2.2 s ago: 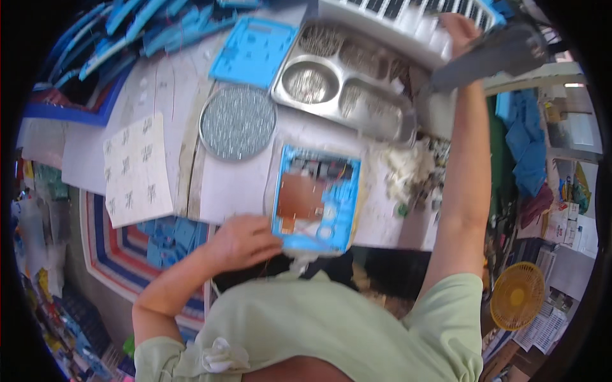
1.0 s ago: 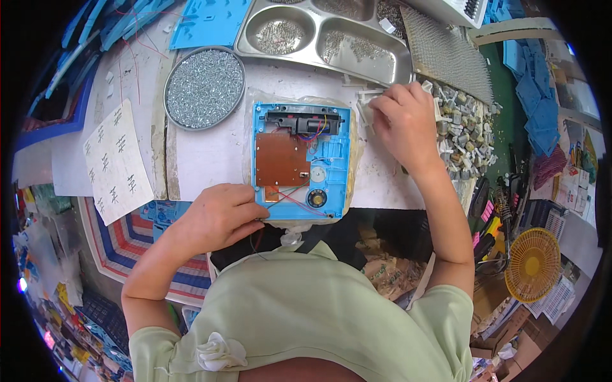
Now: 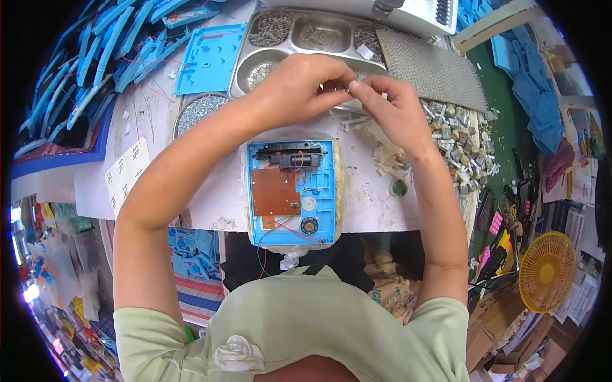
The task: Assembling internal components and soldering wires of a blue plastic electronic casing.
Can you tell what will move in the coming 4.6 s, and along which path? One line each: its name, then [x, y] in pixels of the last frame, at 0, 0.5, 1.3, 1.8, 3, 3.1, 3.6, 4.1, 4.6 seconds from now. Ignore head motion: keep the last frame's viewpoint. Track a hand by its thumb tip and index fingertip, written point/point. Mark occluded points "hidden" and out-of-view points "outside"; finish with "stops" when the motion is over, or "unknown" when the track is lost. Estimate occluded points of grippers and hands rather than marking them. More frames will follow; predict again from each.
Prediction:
tiny metal spring: hidden hidden hidden hidden [343, 71] [339, 69] [341, 58] [334, 68] [336, 73]
left hand: [347, 93]/[347, 83] [338, 86]/[336, 90] [327, 74]/[325, 69] [326, 64]/[327, 61] [333, 61]/[346, 64] [324, 57]/[342, 61] [331, 54]/[333, 54] [329, 73]/[312, 89] [331, 73]/[318, 90]
right hand: [357, 89]/[358, 100] [348, 73]/[353, 99] [362, 93]/[374, 86] [380, 110]/[385, 108] [349, 77]/[354, 70] [345, 78]/[350, 70] [346, 68]/[352, 61] [339, 73]/[338, 61] [342, 65]/[333, 85]

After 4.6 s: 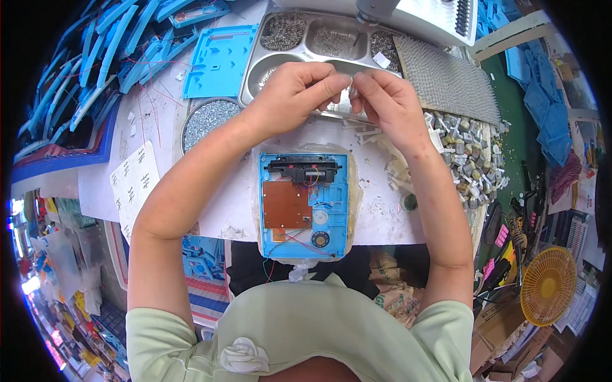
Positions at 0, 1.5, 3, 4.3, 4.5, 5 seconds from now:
white plastic slider piece: hidden hidden hidden [370, 256] [379, 253] [377, 236]
tiny metal spring: [351, 84] hidden [333, 90] [363, 224] [365, 240] [355, 226]
left hand: [347, 84]/[332, 101] [344, 76]/[326, 96] [351, 76]/[333, 96] [321, 236]/[330, 224] [334, 208]/[331, 200] [327, 212]/[328, 207]
right hand: [358, 75]/[348, 96] [351, 74]/[350, 96] [347, 95]/[344, 90] [366, 270]/[367, 247] [376, 263]/[377, 242] [377, 242]/[382, 227]

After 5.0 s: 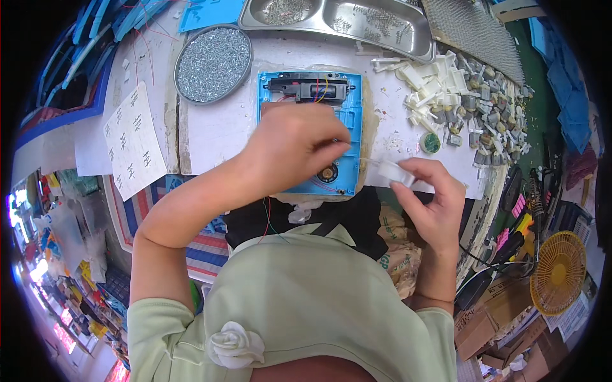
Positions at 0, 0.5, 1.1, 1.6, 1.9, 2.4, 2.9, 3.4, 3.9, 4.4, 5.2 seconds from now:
white plastic slider piece: [395, 173] [340, 146] [335, 147] [341, 148] stops
small grey motor: hidden hidden [457, 139] [455, 143] [431, 180] [463, 169] [471, 184] [442, 145] [446, 146] [387, 167] [358, 179]
left hand: [337, 142]/[338, 136] [313, 137]/[314, 129] [309, 134]/[309, 130] [329, 149]/[335, 134] [421, 170]/[414, 163] [457, 138]/[447, 131] [445, 38]/[440, 30] [443, 74]/[450, 68] [365, 186]/[375, 176] [365, 186]/[366, 167] [333, 175]/[335, 168]
right hand: [393, 182]/[400, 164] [357, 159]/[354, 141] [342, 162]/[345, 141] [456, 155]/[462, 142] [427, 191]/[434, 172] [444, 177]/[459, 152] [449, 186]/[472, 168] [438, 157]/[440, 132] [434, 163]/[436, 131] [382, 187]/[378, 146] [357, 197]/[365, 170]

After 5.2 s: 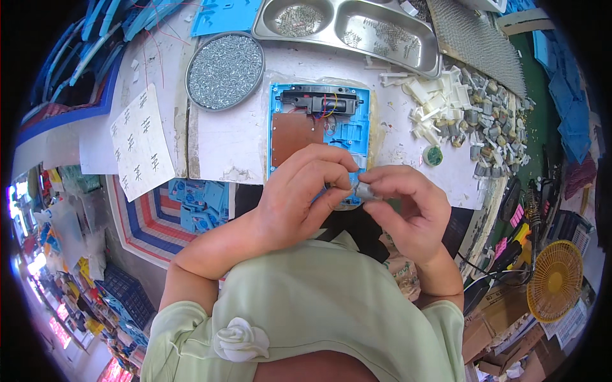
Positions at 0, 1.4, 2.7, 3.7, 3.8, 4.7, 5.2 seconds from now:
small grey motor: [366, 191] [353, 134] hidden [357, 133] stops
left hand: [341, 186]/[344, 181] [327, 129]/[323, 120] [324, 150]/[333, 122] [345, 130]/[350, 122] [344, 130]/[350, 122] [341, 135]/[347, 126] [341, 135]/[345, 126]
right hand: [363, 207]/[372, 183] [366, 146]/[366, 135] [344, 134]/[345, 125] [536, 253]/[536, 243] [535, 259]/[535, 247] [415, 201]/[420, 182] [404, 199]/[409, 179]

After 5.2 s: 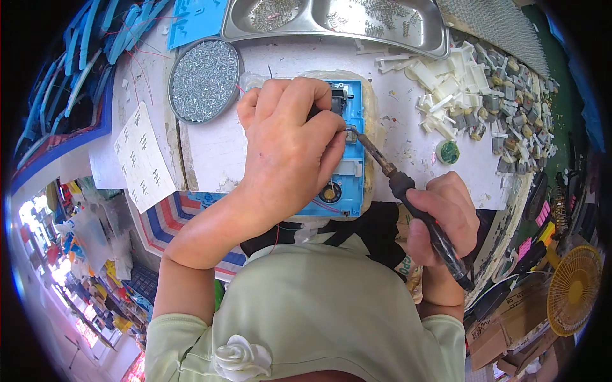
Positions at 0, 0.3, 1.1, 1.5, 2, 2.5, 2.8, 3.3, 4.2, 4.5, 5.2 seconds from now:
black-handled soldering iron: [414, 201] [412, 203] [425, 207] [421, 209] [410, 212] [411, 216] [409, 216] [417, 217] [340, 93] [345, 91] [404, 185]
left hand: [334, 137]/[336, 127] [335, 137]/[337, 127] [322, 138]/[332, 128] [331, 147]/[339, 142] [333, 145]/[339, 142] [335, 145]/[341, 142] [335, 145]/[341, 141] [336, 154]/[345, 127] [308, 132]/[308, 127] [305, 132]/[305, 127] [302, 135]/[300, 130]
right hand: [409, 212]/[413, 190] [406, 217]/[410, 198] [420, 219]/[425, 198] [416, 221]/[421, 200] [406, 227]/[411, 208] [406, 230]/[410, 211] [405, 231]/[410, 212] [411, 230]/[419, 210] [320, 127]/[307, 67] [323, 124]/[315, 67] [394, 195]/[415, 172]

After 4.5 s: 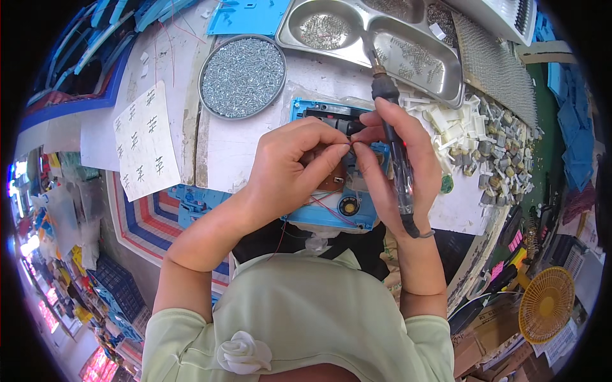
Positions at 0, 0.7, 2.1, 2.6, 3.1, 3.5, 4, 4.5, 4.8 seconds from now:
black-handled soldering iron: [391, 124] [423, 205] [399, 207] [407, 209] [404, 207] [399, 203] [400, 200] [405, 207] [411, 208]
left hand: [342, 149]/[341, 145] [334, 152]/[334, 146] [332, 148]/[330, 143] stops
right hand: [360, 146]/[378, 100] [413, 213]/[433, 196] [387, 208]/[395, 198] [396, 213]/[404, 202] [395, 210]/[403, 198] [389, 203]/[395, 190] [390, 200]/[396, 188] [395, 208]/[402, 195] [400, 210]/[408, 196]

